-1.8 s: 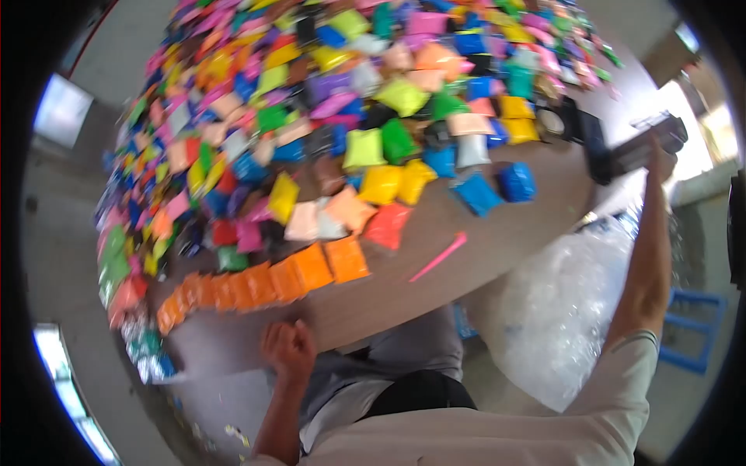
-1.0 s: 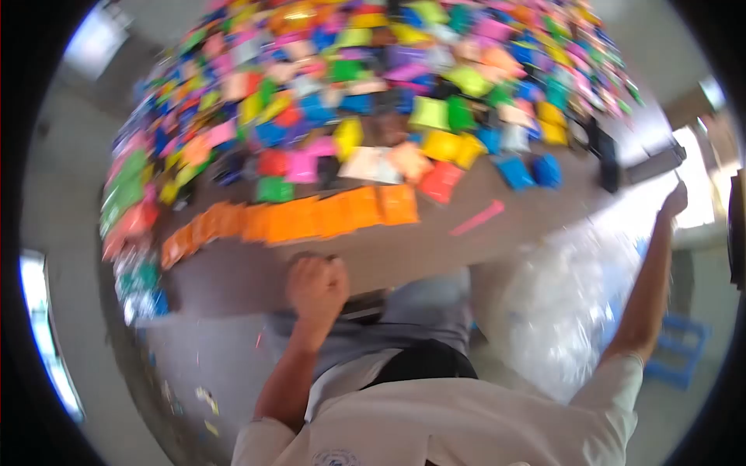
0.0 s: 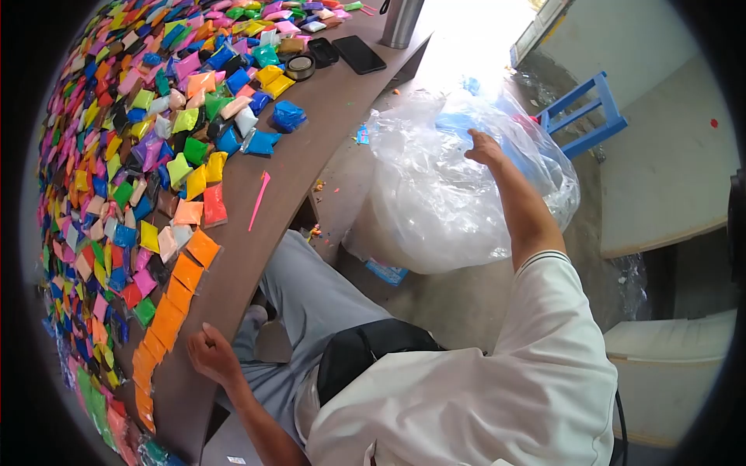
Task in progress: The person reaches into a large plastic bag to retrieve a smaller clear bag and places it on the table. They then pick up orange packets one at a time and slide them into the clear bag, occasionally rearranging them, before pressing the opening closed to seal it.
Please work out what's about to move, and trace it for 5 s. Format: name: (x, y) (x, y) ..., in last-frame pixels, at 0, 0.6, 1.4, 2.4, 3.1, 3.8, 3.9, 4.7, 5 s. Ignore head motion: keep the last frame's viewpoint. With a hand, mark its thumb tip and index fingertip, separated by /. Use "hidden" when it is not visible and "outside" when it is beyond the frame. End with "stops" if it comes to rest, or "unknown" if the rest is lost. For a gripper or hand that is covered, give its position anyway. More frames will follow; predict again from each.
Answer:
small clear plastic bag: hidden hidden hidden (214, 290) (234, 287) (233, 300) (233, 300) (239, 293) (229, 287)
left hand: (204, 324)/(209, 343) (203, 322)/(207, 342) (204, 324)/(210, 343) (195, 345)/(210, 347) (204, 341)/(209, 345) stops
right hand: (469, 154)/(470, 134) (465, 160)/(471, 147) (503, 110)/(502, 113) (255, 357)/(230, 359) (259, 378)/(242, 372) (276, 255)/(266, 237) (277, 254)/(269, 235) (194, 328)/(191, 318) (180, 340)/(177, 328)

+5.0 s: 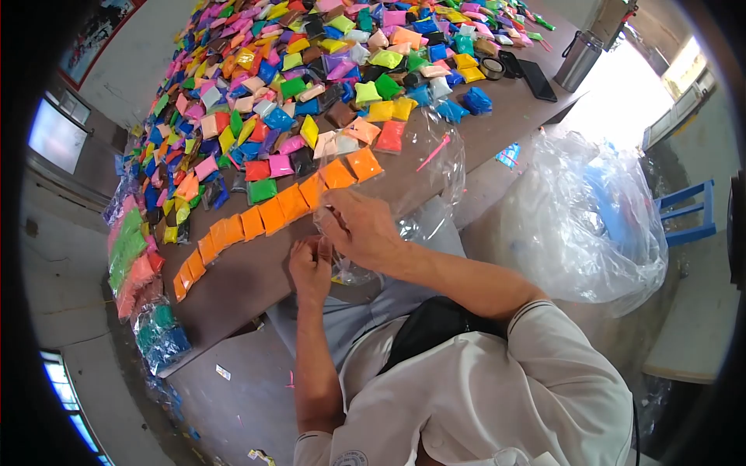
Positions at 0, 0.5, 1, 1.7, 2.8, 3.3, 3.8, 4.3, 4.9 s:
small clear plastic bag: (394, 200) (404, 227) (402, 214) (394, 260) (404, 261) (399, 257) (397, 251) (399, 252) (404, 253)
right hand: (324, 217)/(328, 205) (333, 238)/(341, 233) (319, 261)/(313, 247) (441, 260)/(441, 246) (450, 218)/(443, 226) (415, 204)/(410, 196) (416, 169)/(407, 160) (442, 157)/(434, 152) (456, 136)/(453, 130)

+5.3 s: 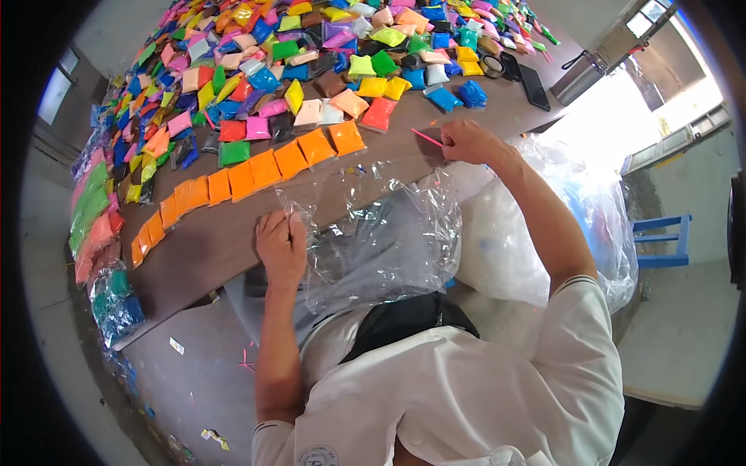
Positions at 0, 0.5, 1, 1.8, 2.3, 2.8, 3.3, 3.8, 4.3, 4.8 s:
pink plastic tool: (432, 141) (434, 152) (373, 177) (383, 170) (377, 173) (377, 162) (358, 184) (356, 187) (363, 187) (365, 183)
right hand: (448, 148)/(449, 145) (418, 159)/(418, 149) (376, 183)/(371, 176) (374, 170)/(371, 164) (369, 172)/(363, 167) (369, 162)/(364, 157) (351, 179)/(348, 176) (353, 182)/(346, 179) (358, 180)/(353, 177) (360, 181)/(357, 176)

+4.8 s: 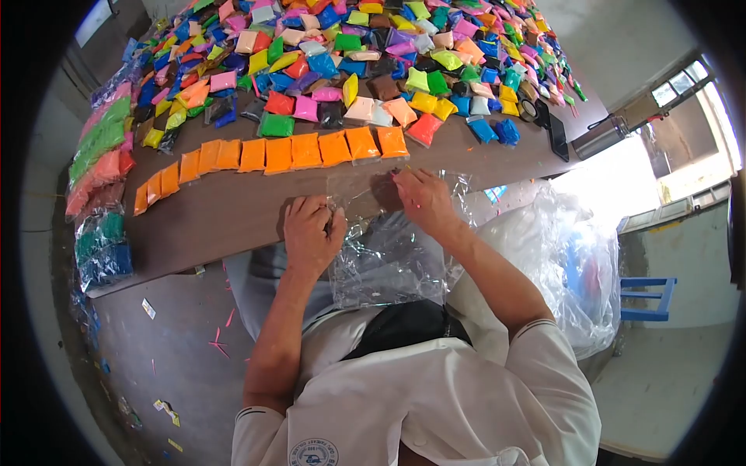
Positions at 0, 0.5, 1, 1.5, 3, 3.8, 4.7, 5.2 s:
pink plastic tool: (407, 189) (389, 197) (389, 195) hidden (417, 181) (397, 196) (438, 183) (425, 187)
right hand: (401, 186)/(400, 180) (387, 188)/(383, 184) (385, 189)/(382, 183) (401, 183)/(398, 174) (409, 176)/(412, 175) (388, 188)/(390, 185) (426, 181)/(427, 180) (414, 179)/(416, 176)

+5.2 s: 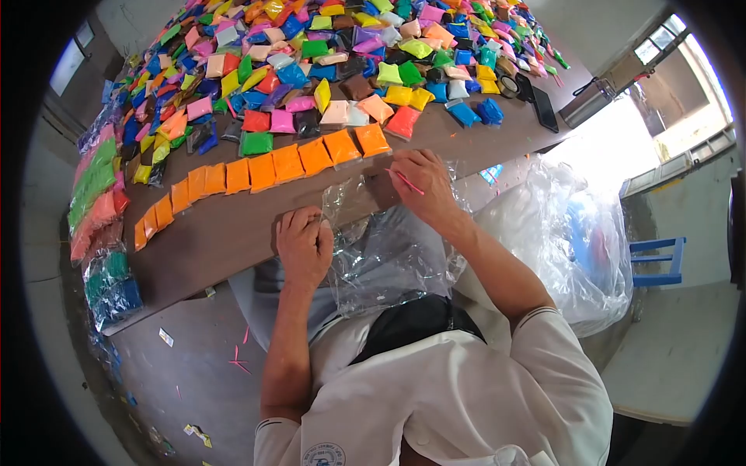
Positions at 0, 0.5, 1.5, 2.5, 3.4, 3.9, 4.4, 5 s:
pink plastic tool: (408, 182) (412, 173) (536, 164) (481, 141) (496, 166) (481, 143) (497, 112) (489, 123)
dark blue packet: (490, 112) (490, 112) (490, 112) (490, 112) (490, 112) (490, 112) (504, 95) (498, 97)
right hand: (396, 175)/(397, 171) (396, 175)/(397, 174) (524, 146)/(524, 149) (464, 134)/(459, 131) (494, 156)/(491, 146) (477, 137)/(472, 128) (495, 111)/(493, 104) (497, 120)/(498, 110)

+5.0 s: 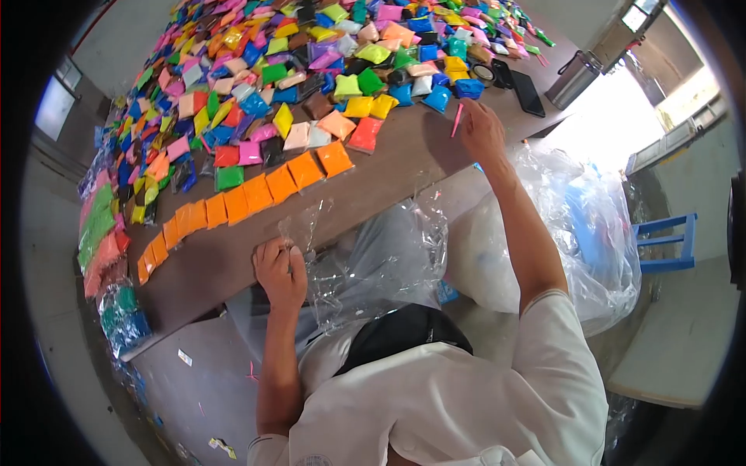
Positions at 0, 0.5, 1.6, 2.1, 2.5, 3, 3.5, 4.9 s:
small clear plastic bag: (371, 263) (361, 263) (343, 248) (337, 263) (334, 261) (359, 238) (337, 269) (295, 282)
left hand: (295, 251)/(293, 253) (286, 253)/(288, 252) (260, 270)/(276, 276) (264, 263)/(277, 261) (258, 253)/(276, 256) (275, 237)/(291, 237) (274, 278)/(282, 272) (227, 307)/(244, 314)
right hand: (464, 116)/(465, 104) (354, 202)/(357, 181) (329, 271)/(323, 238) (333, 324)/(327, 313) (319, 272)/(315, 274) (323, 305)/(290, 269) (344, 306)/(343, 292) (344, 171)/(326, 152)

